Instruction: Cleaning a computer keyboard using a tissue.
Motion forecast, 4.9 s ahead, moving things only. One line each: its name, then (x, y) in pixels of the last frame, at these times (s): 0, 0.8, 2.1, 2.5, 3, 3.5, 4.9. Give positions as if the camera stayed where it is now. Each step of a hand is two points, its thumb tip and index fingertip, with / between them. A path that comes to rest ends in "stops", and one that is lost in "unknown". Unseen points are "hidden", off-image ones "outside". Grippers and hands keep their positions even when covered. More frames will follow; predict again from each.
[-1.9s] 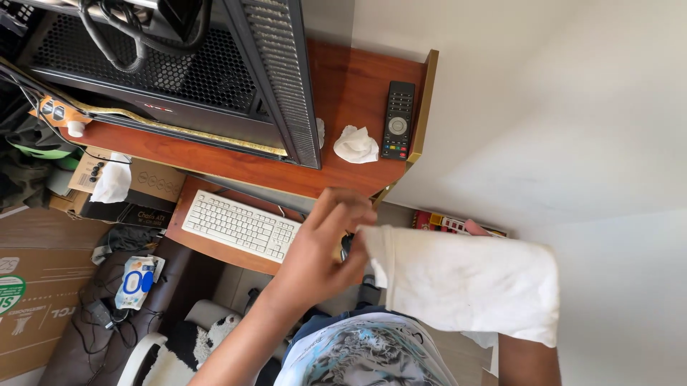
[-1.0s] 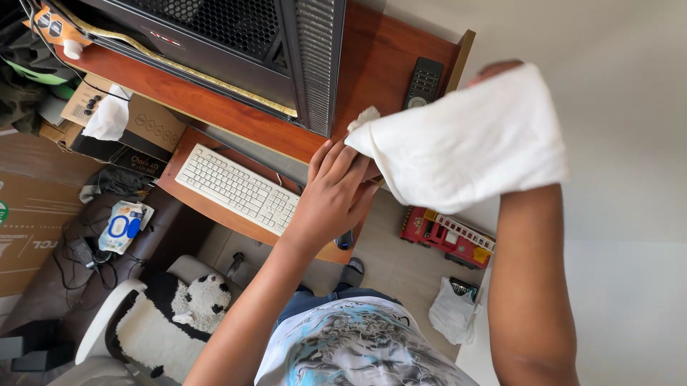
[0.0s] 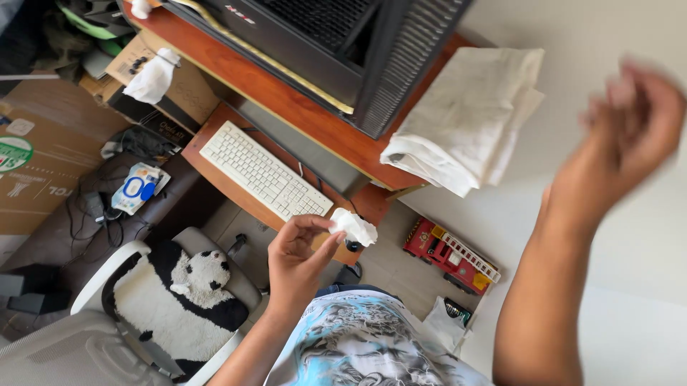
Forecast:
white tissue: (353, 227) (308, 226) (227, 234) (220, 230) (234, 242) (237, 237) (235, 223)
left hand: (341, 237)/(332, 222) (285, 228)/(283, 222) (212, 243)/(192, 225) (210, 232)/(210, 231) (194, 228)/(198, 224) (172, 231)/(176, 216) (223, 225)/(227, 205)
right hand: (614, 103)/(615, 94) (349, 225)/(352, 223) (263, 230)/(263, 226) (272, 229)/(274, 222) (300, 211)/(295, 207) (307, 200)/(302, 197) (280, 225)/(284, 187)

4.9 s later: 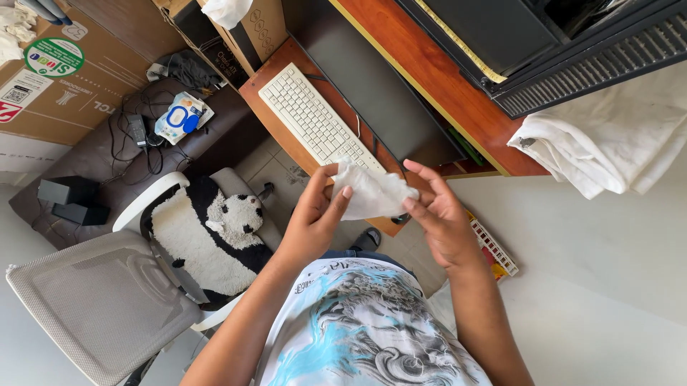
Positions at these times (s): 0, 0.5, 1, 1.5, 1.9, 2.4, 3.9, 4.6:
white tissue: (372, 193) (382, 189) (383, 188) (381, 210) (380, 207) (339, 188) (328, 207) (299, 187)
left hand: (351, 192)/(352, 172) (344, 187)/(347, 175) (346, 200)/(351, 182) (342, 182)/(346, 185) (345, 186)/(343, 176) (338, 187)/(337, 177) (300, 181)/(306, 178) (265, 180)/(273, 168)
right hand: (406, 203)/(407, 164) (426, 196)/(424, 182) (422, 192)/(420, 183) (433, 183)/(425, 181) (411, 210)/(414, 177) (401, 201)/(408, 180) (367, 218)/(348, 198) (348, 184)/(331, 181)

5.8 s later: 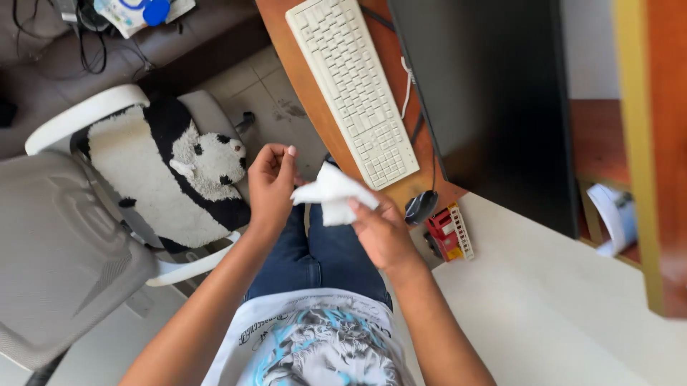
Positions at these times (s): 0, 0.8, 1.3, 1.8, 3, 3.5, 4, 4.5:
white tissue: (335, 194) (344, 19) outside outside (320, 19) (315, 19) (318, 21) (315, 28)
left hand: (293, 147)/(296, 155) (315, 59)/(291, 32) (311, 66)/(293, 39) stops
right hand: (353, 202)/(341, 181) (350, 27)/(350, 10) (326, 21)/(301, 5) (331, 22)/(313, 7) (302, 7)/outside (294, 5)/outside (296, 9)/outside (287, 17)/(297, 5)

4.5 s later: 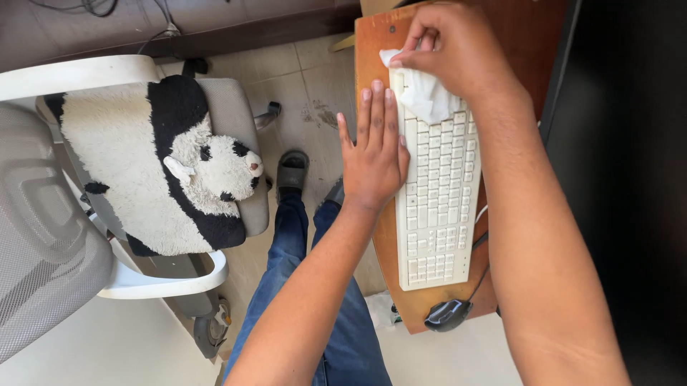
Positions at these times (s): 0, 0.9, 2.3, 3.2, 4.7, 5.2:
white tissue: (426, 94) (438, 84) (431, 89) (417, 83) (416, 55) (421, 24)
right hand: (392, 61)/(413, 52) (409, 64)/(424, 51) (408, 64)/(414, 52) (385, 58)/(406, 47) (432, 35)/(449, 33) (433, 22)/(442, 22)

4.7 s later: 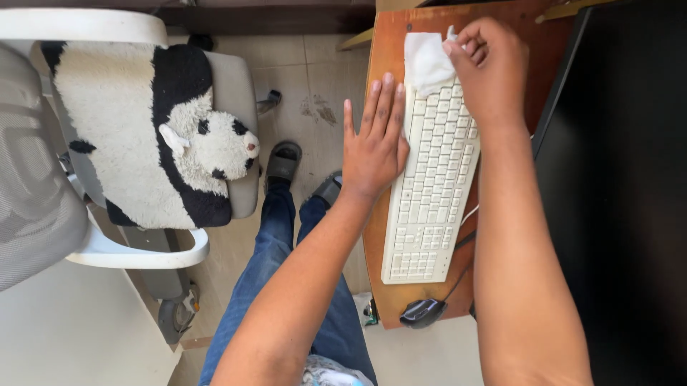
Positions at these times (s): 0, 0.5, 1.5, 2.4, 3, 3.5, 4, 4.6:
white tissue: (429, 61) (439, 34) (416, 75) (480, 58) (485, 20) (476, 130) (480, 66) (468, 62)
left hand: (394, 130)/(398, 84) (396, 126)/(400, 81) (406, 126)/(398, 83) (402, 122)/(397, 77) (400, 123)/(395, 78) (397, 127)/(400, 76) (432, 93)/(438, 48) (430, 92)/(439, 49)
right hand: (446, 46)/(461, 46) (449, 34)/(458, 35) (406, 79)/(417, 78) (474, 57)/(485, 60) (487, 23)/(497, 24) (465, 144)/(472, 139) (486, 68)/(493, 67) (482, 67)/(483, 70)

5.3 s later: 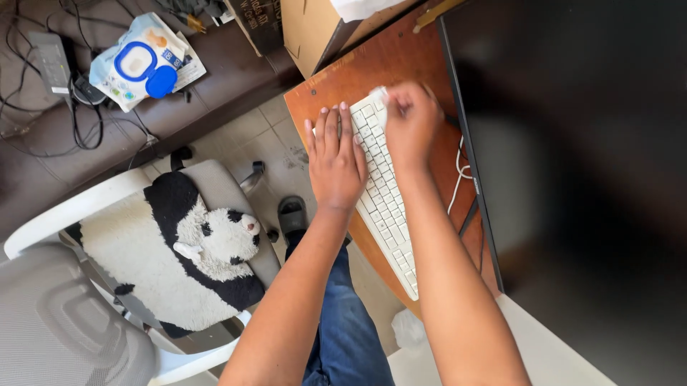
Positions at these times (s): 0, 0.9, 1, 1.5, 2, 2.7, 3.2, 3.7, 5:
white tissue: (380, 96) (459, 244) (464, 254) (457, 267) (461, 242) (454, 234) (449, 226) (459, 260) (424, 263)
left hand: (354, 137)/(341, 100) (362, 135)/(354, 105) (358, 135)/(346, 106) (394, 221)/(368, 194) (398, 219)/(367, 194) (392, 214)/(365, 191) (388, 215)/(362, 191) (388, 211)/(363, 187) (378, 207)/(356, 187)
right hand: (391, 96)/(392, 98) (455, 255)/(457, 248) (460, 263)/(462, 258) (462, 273)/(463, 267) (460, 247)/(458, 241) (459, 237)/(461, 236) (453, 226)/(453, 226) (465, 256)/(468, 255) (418, 271)/(418, 270)

